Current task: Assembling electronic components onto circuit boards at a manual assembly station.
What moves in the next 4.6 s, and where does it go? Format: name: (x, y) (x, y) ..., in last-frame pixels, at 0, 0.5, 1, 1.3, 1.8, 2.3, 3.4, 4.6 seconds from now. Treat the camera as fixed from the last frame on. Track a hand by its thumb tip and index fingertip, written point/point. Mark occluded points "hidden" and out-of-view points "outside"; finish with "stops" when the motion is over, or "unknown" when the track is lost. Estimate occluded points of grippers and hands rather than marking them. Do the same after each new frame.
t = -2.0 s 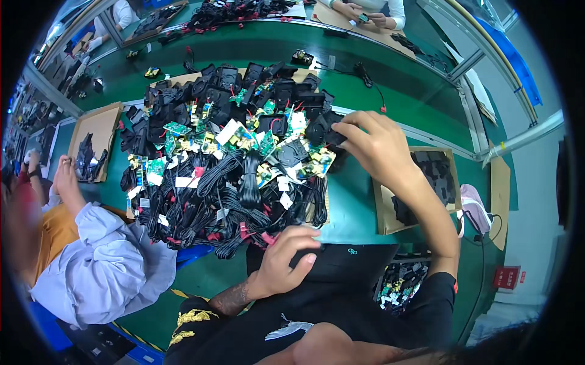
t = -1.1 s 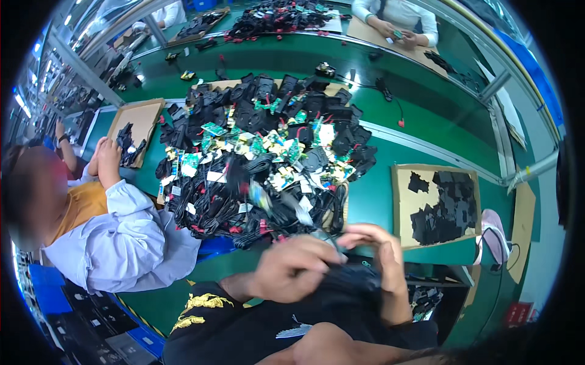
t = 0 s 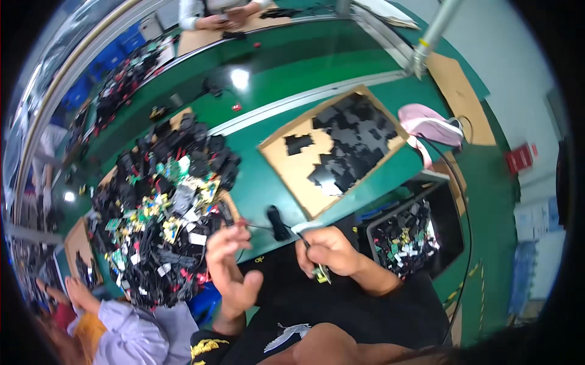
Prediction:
green circuit board with black housing and cable: (320, 271) (287, 269) (312, 261) (315, 254) (271, 249) (292, 273) (206, 229) (214, 222)
left hand: (264, 270)/(235, 241) (298, 274)/(285, 249) (303, 276)/(315, 268) (303, 278)/(303, 267) (256, 279)/(262, 265) (279, 292)/(274, 283) (199, 253)/(191, 246) (236, 244)/(228, 239)
right hand: (307, 252)/(305, 264) (285, 255)/(299, 249) (316, 230)/(326, 236) (315, 225)/(323, 234) (298, 248)/(288, 246) (287, 295)/(279, 267) (261, 208)/(261, 199) (309, 197)/(307, 171)

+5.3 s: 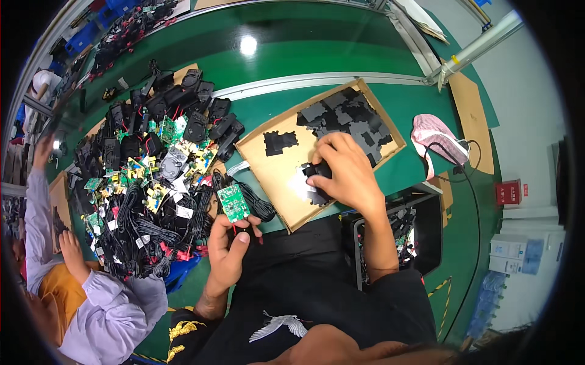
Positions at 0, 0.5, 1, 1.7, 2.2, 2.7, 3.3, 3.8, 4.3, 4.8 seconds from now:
green circuit board with black housing and cable: (233, 203) (240, 202) (242, 188) (250, 191) (258, 184) (257, 206) (263, 238) (226, 242) (224, 249) (237, 241)
thin black insulating sheet: (317, 171) (313, 163) (276, 213) (254, 230) hidden hidden hidden hidden hidden hidden
left hand: (244, 234)/(243, 225) (256, 238)/(254, 222) (265, 240)/(258, 205) (264, 248)/(262, 208) (274, 239)/(276, 203) (257, 241)/(264, 230) (247, 245)/(251, 238) (206, 226)/(188, 216) (205, 226)/(187, 213) (224, 227)/(208, 214)
right hand: (315, 179)/(323, 161) (318, 158)/(324, 135) (285, 213)/(279, 193) (262, 233)/(260, 226) (268, 223)/(264, 218) (290, 249)/(282, 224) (266, 242)/(248, 236) (233, 259)/(225, 226) (237, 260)/(228, 238) (248, 253)/(240, 229)

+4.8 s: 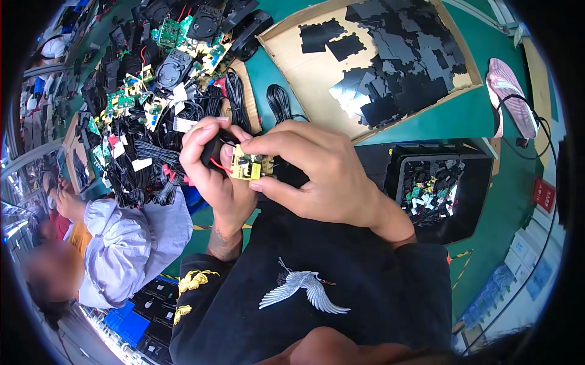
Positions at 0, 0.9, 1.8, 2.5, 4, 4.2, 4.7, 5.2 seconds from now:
green circuit board with black housing and cable: (249, 165) (259, 163) (266, 170) (266, 169) (272, 164) (278, 183) (239, 214) (295, 225)
left hand: (233, 144)/(210, 127) (265, 145)/(237, 134) (280, 154)/(251, 143) (284, 154)/(240, 150) (297, 189)/(258, 160) (298, 203)/(266, 184) (266, 226)/(241, 180) (314, 243)/(297, 210)
right hand: (264, 182)/(253, 149) (265, 173)/(259, 145) (267, 183)/(258, 164) (269, 180)/(263, 159) (289, 178)/(277, 171) (290, 190)/(279, 191) (287, 235)/(259, 197) (294, 216)/(294, 170)

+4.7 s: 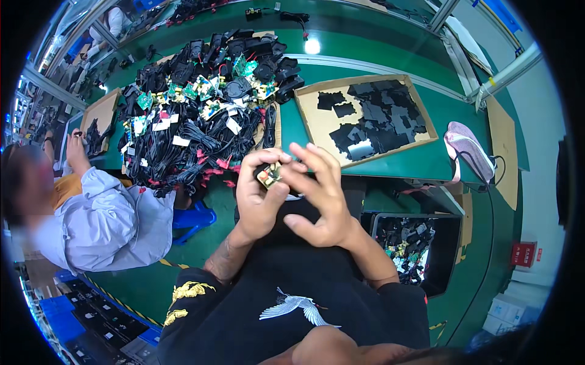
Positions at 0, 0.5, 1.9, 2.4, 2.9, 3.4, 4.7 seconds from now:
green circuit board with black housing and cable: (269, 175) (300, 202) outside (261, 12) stops
left hand: (285, 188)/(275, 157) (314, 212)/(308, 180) (299, 177)/(301, 169) (294, 183)/(296, 174) (297, 175)/(300, 171) (283, 165)/(289, 161) (217, 97)/(209, 70)
right hand: (289, 218)/(282, 172) (294, 209)/(301, 175) (369, 17)/(372, 17) (324, 11)/(322, 6) (342, 107)/(334, 92) (347, 149)/(352, 134) (350, 138)/(354, 124)

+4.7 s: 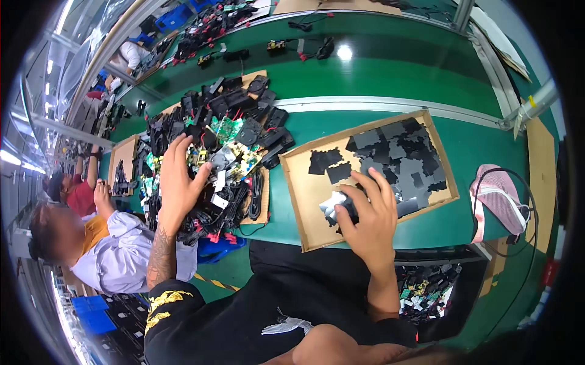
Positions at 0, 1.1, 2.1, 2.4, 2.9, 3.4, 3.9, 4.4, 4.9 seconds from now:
green circuit board with black housing and cable: (194, 160) (186, 146) (81, 114) (261, 218) (266, 254) (242, 241) (255, 245) (267, 236) (251, 200)
left hand: (205, 166)/(192, 140) (200, 155)/(196, 142) (65, 118)/(77, 99) (259, 235)/(262, 230) (277, 268)/(271, 272) (202, 252)/(247, 243) (237, 251)/(270, 248) (261, 263)/(265, 250) (261, 239)/(255, 216)
right hand: (342, 207)/(347, 190) (345, 208)/(349, 191) (342, 205)/(346, 191) (335, 220)/(338, 205) (276, 274)/(267, 243) (249, 257)/(248, 245) (260, 251)/(257, 220) (266, 245)/(266, 217) (379, 210)/(391, 196)

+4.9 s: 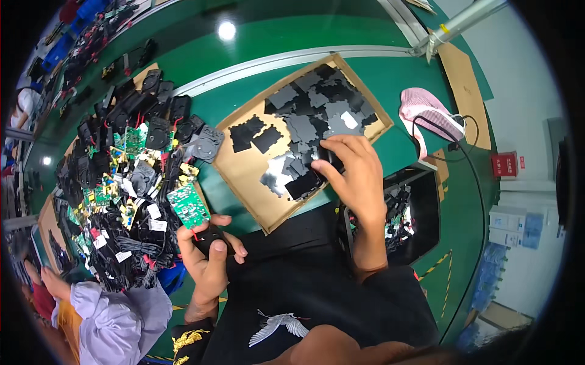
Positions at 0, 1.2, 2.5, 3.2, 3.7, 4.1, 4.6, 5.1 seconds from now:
green circuit board with black housing and cable: (189, 206) (223, 181) (236, 197) (237, 228) (210, 273) (199, 263) (213, 250) (212, 252)
thin black insulating sheet: (327, 159) (237, 222) hidden hidden hidden hidden hidden hidden
left hand: (219, 243)/(201, 221) (248, 245)/(225, 195) (231, 233)/(238, 217) (224, 261)/(227, 257) (197, 261)/(184, 257) (184, 247)/(161, 251) (204, 245)/(190, 237) (215, 241)/(194, 235)
right hand: (322, 162)/(329, 145) (251, 220)/(247, 213) (251, 227)/(244, 214) (229, 250)/(222, 246) (222, 286)/(207, 258) (214, 284)/(200, 255) (216, 264)/(209, 243) (220, 265)/(213, 249)

